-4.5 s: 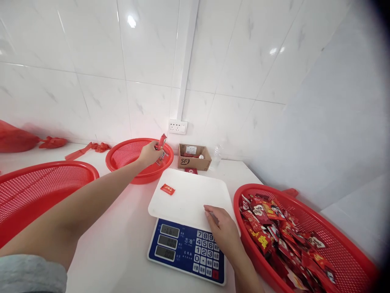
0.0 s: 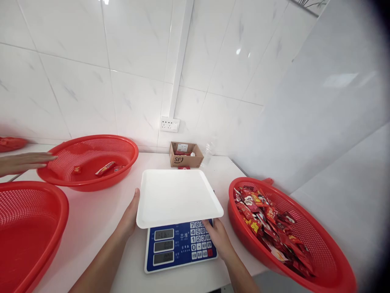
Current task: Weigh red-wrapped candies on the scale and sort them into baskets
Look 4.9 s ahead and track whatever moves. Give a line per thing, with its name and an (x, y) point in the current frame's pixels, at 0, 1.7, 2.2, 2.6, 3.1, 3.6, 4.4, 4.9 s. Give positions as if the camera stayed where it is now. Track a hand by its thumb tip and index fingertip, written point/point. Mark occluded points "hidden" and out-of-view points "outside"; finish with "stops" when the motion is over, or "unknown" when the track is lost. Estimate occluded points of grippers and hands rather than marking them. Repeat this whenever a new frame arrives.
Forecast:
red candy with gold emblem: hidden hidden hidden hidden hidden hidden (270, 222) (279, 216)
left hand: (139, 188)/(153, 189) (139, 187)/(151, 186) (140, 187)/(153, 186) (141, 186)/(153, 185) (135, 186)/(146, 186) (131, 184)/(142, 182) (139, 186)/(148, 184) (132, 186)/(137, 188)

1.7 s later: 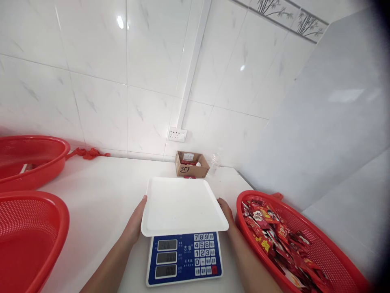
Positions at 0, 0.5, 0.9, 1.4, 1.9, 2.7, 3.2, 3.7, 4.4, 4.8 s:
pastel pink and blue candy packet: hidden hidden hidden hidden hidden hidden hidden (222, 213) (223, 232) (223, 224)
red candy with gold emblem: hidden hidden hidden hidden hidden (282, 240) (292, 234) (221, 227) (211, 218) (215, 210)
left hand: (148, 194)/(159, 194) (148, 194)/(160, 194) (150, 193)/(161, 192) (144, 192)/(154, 193) (140, 190)/(150, 188) (148, 193)/(156, 192) (141, 192)/(145, 194) (201, 231)/(199, 216) (200, 215)/(194, 219) (208, 220)/(202, 211)

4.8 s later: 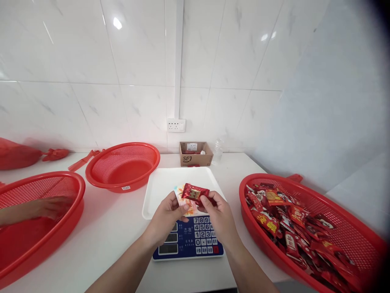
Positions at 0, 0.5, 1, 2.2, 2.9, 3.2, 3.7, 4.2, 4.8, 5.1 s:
pastel pink and blue candy packet: (185, 202) (175, 194) (166, 195) stops
left hand: (193, 203)/(192, 195) (167, 196)/(174, 193) (186, 210)/(189, 203) (182, 216)/(184, 204) (197, 207)/(199, 188) (202, 215)/(205, 194) (198, 238)/(205, 210) (195, 285)/(201, 264) (196, 287)/(200, 275) (196, 287)/(200, 275)
right hand: (201, 193)/(200, 200) (200, 199)/(199, 192) (197, 201)/(194, 193) (192, 203)/(187, 194) (264, 220)/(262, 209) (264, 225)/(256, 211) (266, 229)/(258, 216) (275, 229)/(265, 219) (290, 217)/(290, 213) (274, 240)/(275, 224)

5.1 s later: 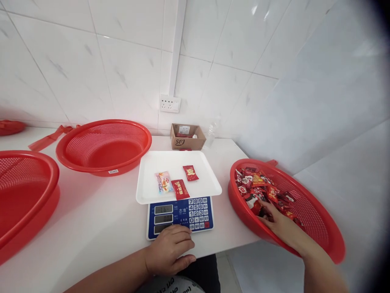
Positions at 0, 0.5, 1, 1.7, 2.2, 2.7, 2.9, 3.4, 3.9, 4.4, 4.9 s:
slim red candy with white label: hidden (271, 205) (197, 220) (193, 223) (195, 228) (200, 214) (206, 211) (213, 221) (211, 228) (211, 233) (211, 227)
left hand: (194, 259)/(196, 249) (193, 257)/(194, 250) (192, 221)/(186, 227) (191, 221)/(184, 222) (194, 222)/(184, 236) (195, 204)/(191, 224) (201, 209)/(199, 217) (201, 211)/(206, 227) (209, 228)/(207, 238) (214, 228)/(207, 246) (210, 222)/(207, 224)
right hand: (256, 214)/(256, 201) (267, 207)/(266, 197) (195, 214)/(190, 202) (195, 218)/(199, 232) (193, 225)/(202, 239) (206, 210)/(198, 226) (211, 203)/(201, 219) (216, 230)/(198, 241) (207, 234)/(208, 254) (206, 240)/(208, 258) (210, 227)/(196, 252)

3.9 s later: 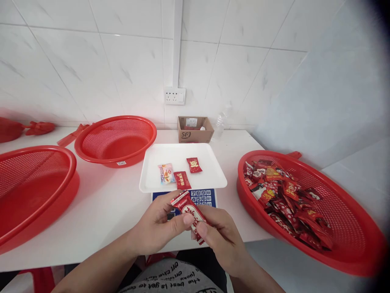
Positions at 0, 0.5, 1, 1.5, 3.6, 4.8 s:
slim red candy with white label: (191, 214) (189, 219) (190, 213) (183, 204) (171, 161) (171, 161)
left hand: (193, 215)/(193, 225) (197, 215)/(189, 232) (192, 208)/(193, 211) (192, 190)/(180, 198) (164, 191)/(170, 183) (188, 200)/(185, 212)
right hand: (194, 222)/(196, 241) (191, 227)/(194, 244) (196, 215)/(183, 237) (185, 203)/(179, 221) (296, 210)/(295, 210) (186, 214)/(177, 200)

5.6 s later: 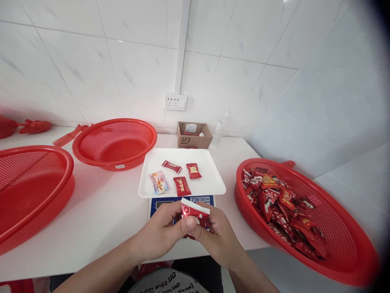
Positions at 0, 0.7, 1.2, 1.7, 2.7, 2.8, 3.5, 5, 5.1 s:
red packet with white circle and white edges: (195, 216) (192, 214) (193, 222) (193, 223) (196, 198) (198, 188) (192, 180) stops
left hand: (198, 216)/(201, 228) (194, 206)/(199, 219) (197, 218)/(198, 230) (208, 227)/(197, 237) (195, 201)/(193, 195) (189, 199)/(185, 186) (186, 201)/(187, 183) (156, 237)/(158, 234) (156, 237)/(158, 234)
right hand: (182, 224)/(189, 229) (194, 226)/(185, 219) (199, 223)/(181, 226) (200, 235)/(189, 239) (194, 201)/(195, 206) (196, 191)/(197, 193) (190, 188)/(185, 179) (259, 208)/(252, 205) (257, 210)/(252, 211)

